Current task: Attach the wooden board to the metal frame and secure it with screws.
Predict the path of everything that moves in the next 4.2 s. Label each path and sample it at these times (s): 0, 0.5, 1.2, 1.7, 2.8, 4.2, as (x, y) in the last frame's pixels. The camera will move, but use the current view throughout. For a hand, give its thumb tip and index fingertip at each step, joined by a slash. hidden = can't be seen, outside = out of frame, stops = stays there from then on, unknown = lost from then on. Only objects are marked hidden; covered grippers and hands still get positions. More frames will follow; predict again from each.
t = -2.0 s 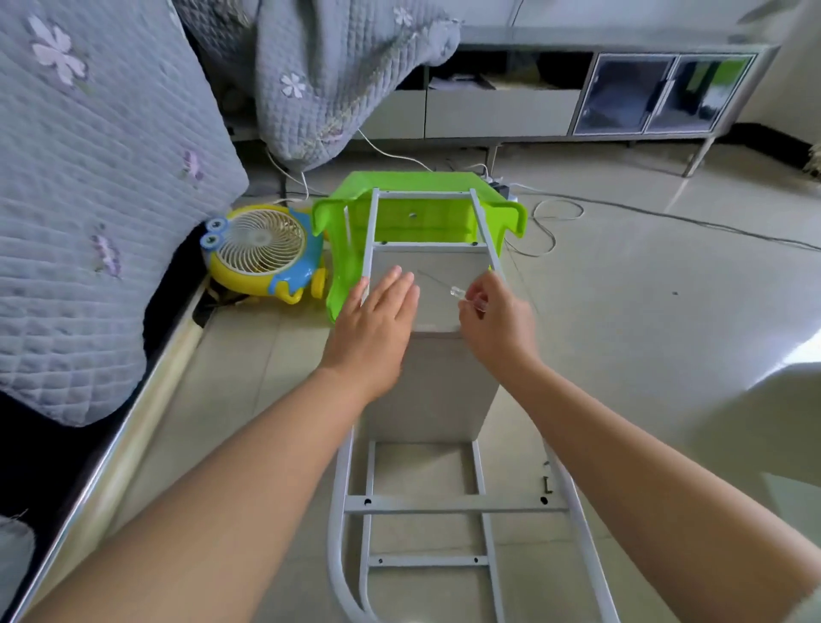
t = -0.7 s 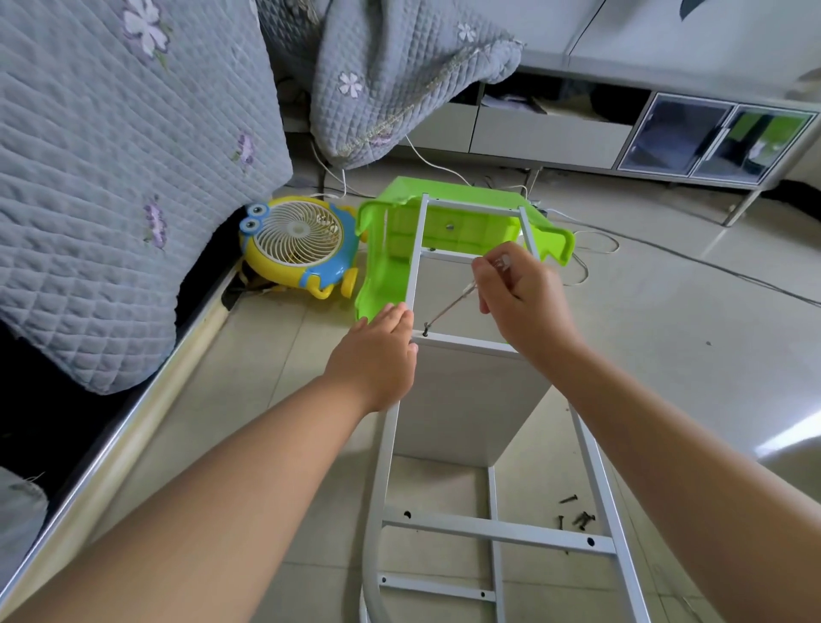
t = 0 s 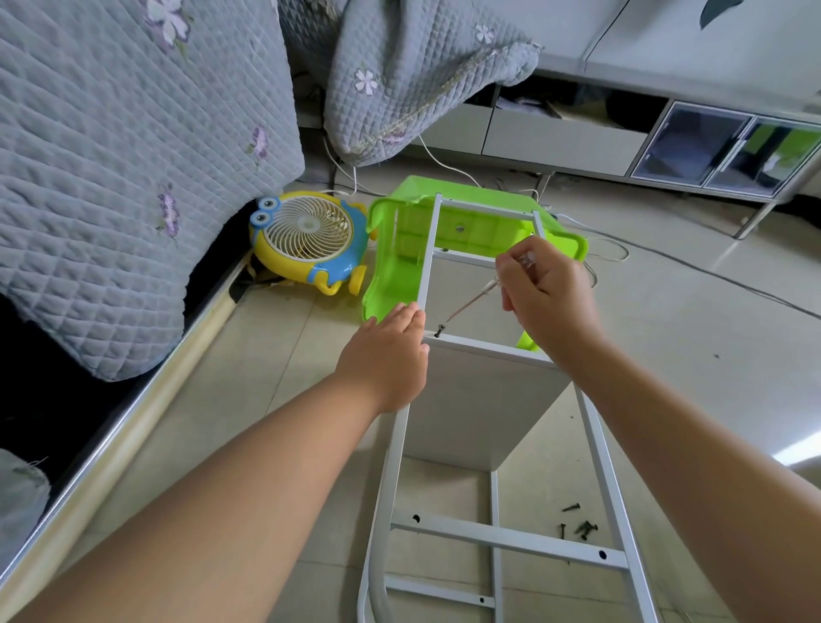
clear-handled screwdriver: (488, 288) (478, 288) (471, 292) (471, 289) (470, 301) (464, 304)
right hand: (498, 257)/(498, 276) (482, 258)/(489, 277) (459, 249)/(504, 269) (457, 239)/(490, 271) (472, 279)/(492, 276) (474, 281)/(495, 290)

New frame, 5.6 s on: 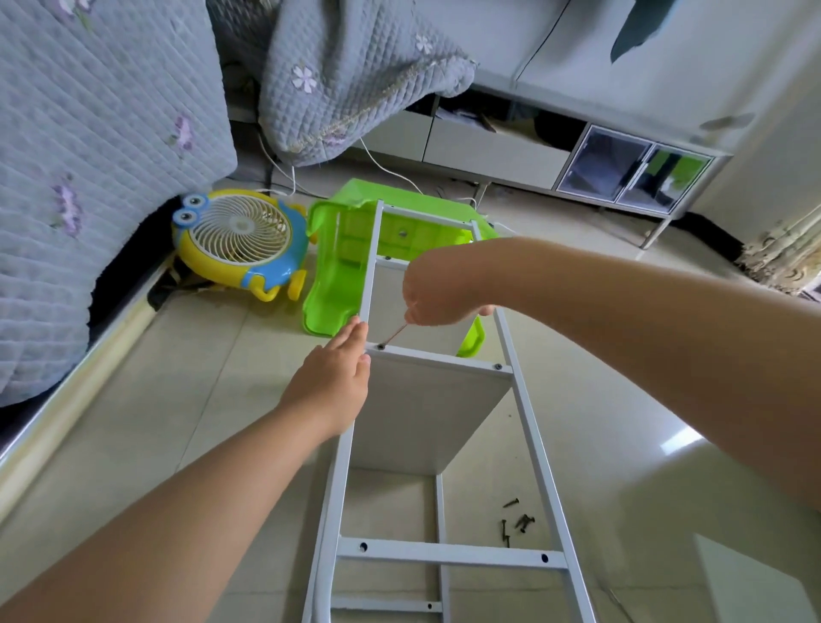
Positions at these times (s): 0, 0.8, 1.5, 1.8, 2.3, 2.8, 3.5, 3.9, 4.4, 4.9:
clear-handled screwdriver: (403, 328) (485, 305) (521, 266) (509, 255) (511, 258) (501, 247) (496, 244) (492, 226) (415, 230) (412, 232)
left hand: (363, 348)/(365, 312) (361, 346)/(360, 308) (414, 316)/(392, 282) (401, 302)/(382, 269) (402, 313)/(381, 277) (403, 313)/(384, 276) (401, 315)/(382, 277) (403, 315)/(383, 274) stops
right hand: (412, 302)/(434, 320) (490, 304)/(503, 326) (537, 257)/(525, 254) (524, 247)/(512, 246) (527, 245)/(514, 246) (501, 215)/(516, 233) (502, 221)/(512, 230) (498, 203)/(513, 214) (427, 212)/(416, 214) (426, 210)/(416, 213)

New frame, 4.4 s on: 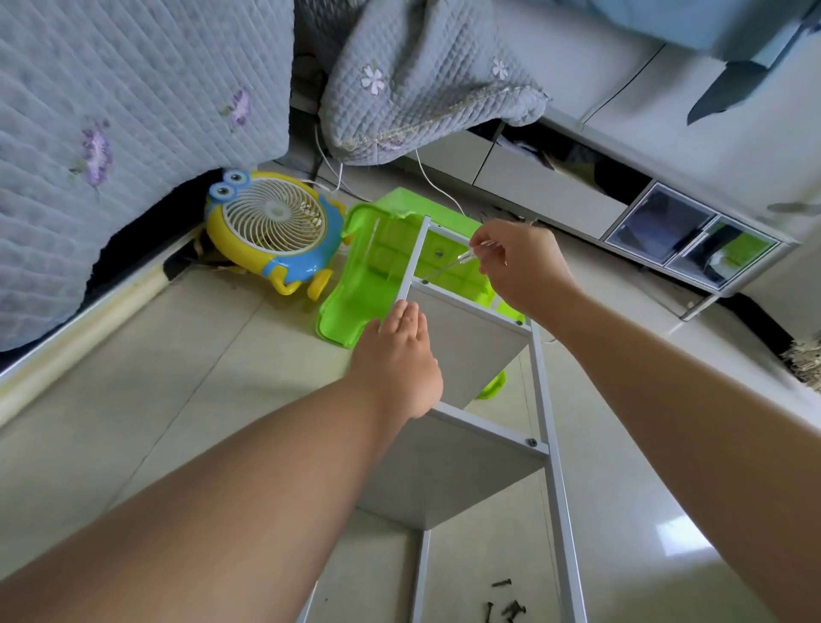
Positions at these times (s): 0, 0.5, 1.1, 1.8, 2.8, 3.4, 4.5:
white metal shelf frame with wooden boards: (440, 465) (441, 464) (441, 462) (425, 462) (455, 477) (440, 468) (451, 476)
clear-handled screwdriver: (464, 257) (458, 258) (452, 252) (525, 293) (665, 451) (646, 443) (663, 423)
left hand: (429, 344)/(416, 293) (427, 344)/(416, 292) (429, 346)/(416, 297) (443, 346)/(419, 318) (508, 446)/(495, 369) (487, 424)/(496, 365) (487, 437)/(488, 369)
right hand: (483, 240)/(469, 239) (481, 237)/(468, 238) (458, 215)/(473, 234) (535, 270)/(548, 304) (647, 423)/(633, 416) (630, 407)/(618, 404) (640, 374)/(654, 403)

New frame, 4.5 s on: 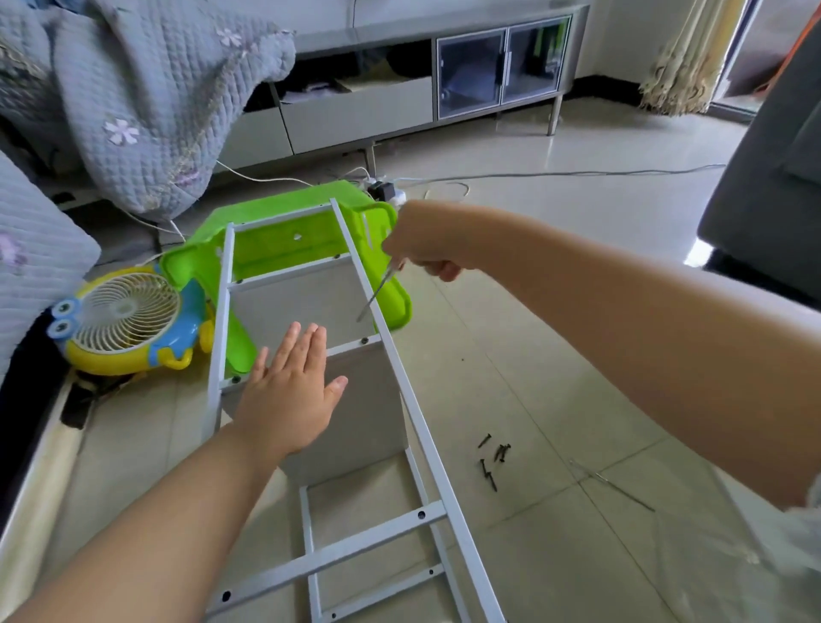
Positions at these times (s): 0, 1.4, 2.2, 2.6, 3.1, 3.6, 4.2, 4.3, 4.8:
white metal shelf frame with wooden boards: (336, 411) (339, 417) (316, 418) (300, 421) (318, 472) (323, 518) (328, 511) (328, 515) (363, 520)
clear-handled screwdriver: (386, 276) (581, 513) stops
left hand: (340, 366)/(315, 316) (397, 359)/(358, 335) (384, 363)/(353, 357) (334, 404)/(303, 372) (204, 514)/(190, 486) (209, 610)/(196, 584) (186, 583)/(179, 583) (185, 576)/(179, 587) (217, 571)/(221, 593)
right hand: (395, 243)/(405, 259) (457, 523)/(470, 523) (437, 535)/(430, 531) (427, 524)/(427, 531) (475, 463)/(484, 489) (464, 467)/(486, 507) (421, 398)/(431, 427) (425, 403)/(435, 434) (457, 399)/(472, 433)

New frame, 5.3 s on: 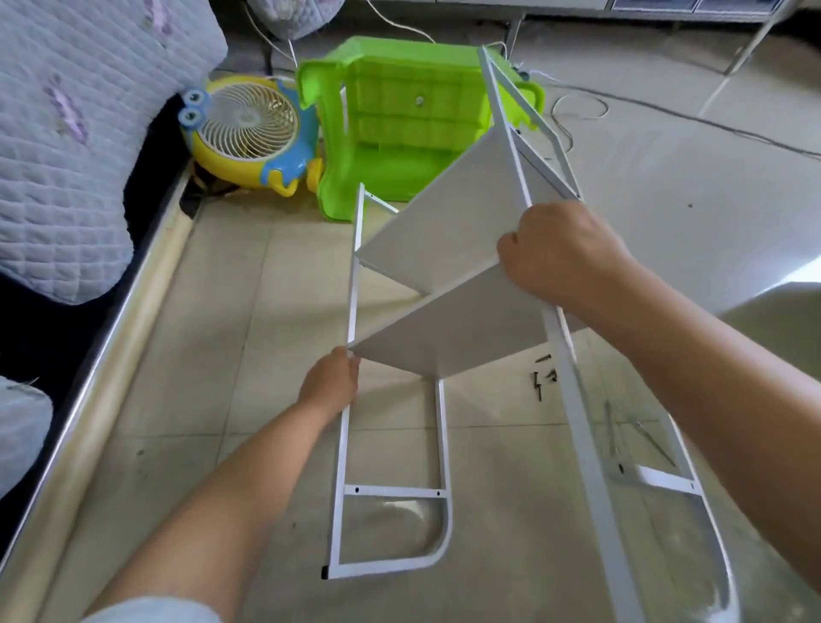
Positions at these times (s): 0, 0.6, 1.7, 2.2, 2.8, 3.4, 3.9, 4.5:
white metal shelf frame with wooden boards: (455, 324) (404, 324) (404, 328) (420, 306) (408, 296) (413, 299) (422, 304) (418, 297)
black screw: (539, 393) (539, 393) (539, 393) (539, 393) (539, 393) (539, 393) (539, 393) (545, 371)
left hand: (351, 355)/(347, 364) (276, 352)/(268, 342) (335, 277)/(325, 285) (353, 239)/(340, 243) (343, 237)/(330, 250) (358, 234)/(345, 236) (462, 240)/(449, 198) (470, 235)/(440, 231)
right hand: (519, 229)/(541, 249) (320, 280)/(326, 283) (475, 274)/(492, 259) (491, 274)/(515, 277) (467, 245)/(505, 241) (483, 233)/(480, 225) (564, 255)/(550, 255) (550, 390)/(550, 385)

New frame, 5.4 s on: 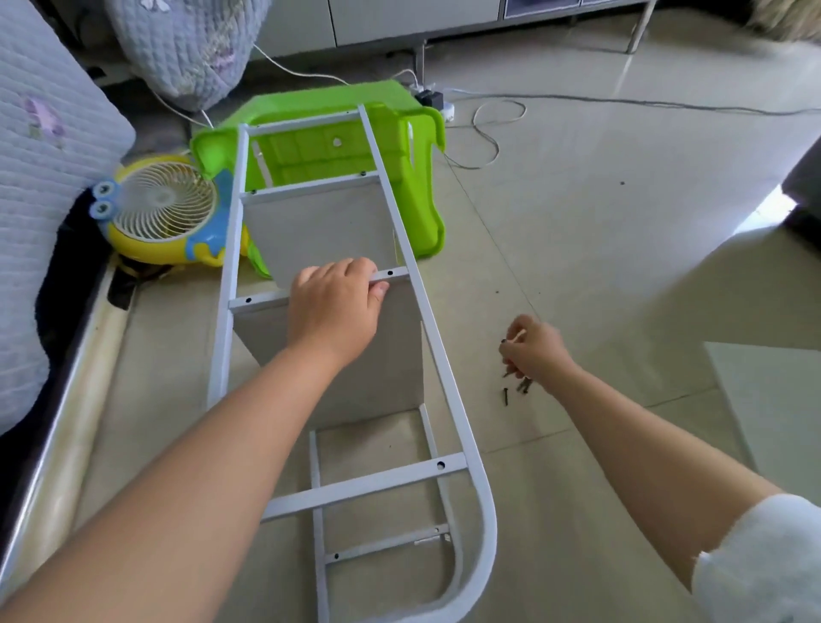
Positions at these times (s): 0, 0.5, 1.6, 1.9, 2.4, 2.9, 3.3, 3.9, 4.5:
black screw: (504, 344) (417, 213) (379, 272) (375, 278) (376, 281) (380, 285) hidden hidden hidden
left hand: (382, 274)/(367, 280) (383, 272)/(371, 272) (270, 302)/(286, 296) (290, 286)/(260, 250) (286, 287)/(249, 252) (289, 290)/(253, 258) stops
right hand: (508, 350)/(508, 344) (426, 222)/(412, 202) (393, 252)/(383, 244) (388, 260)/(380, 257) (395, 269)/(387, 266) (390, 258)/(375, 256) (401, 285)/(387, 285) (387, 260)/(371, 264) (390, 262)/(376, 269)

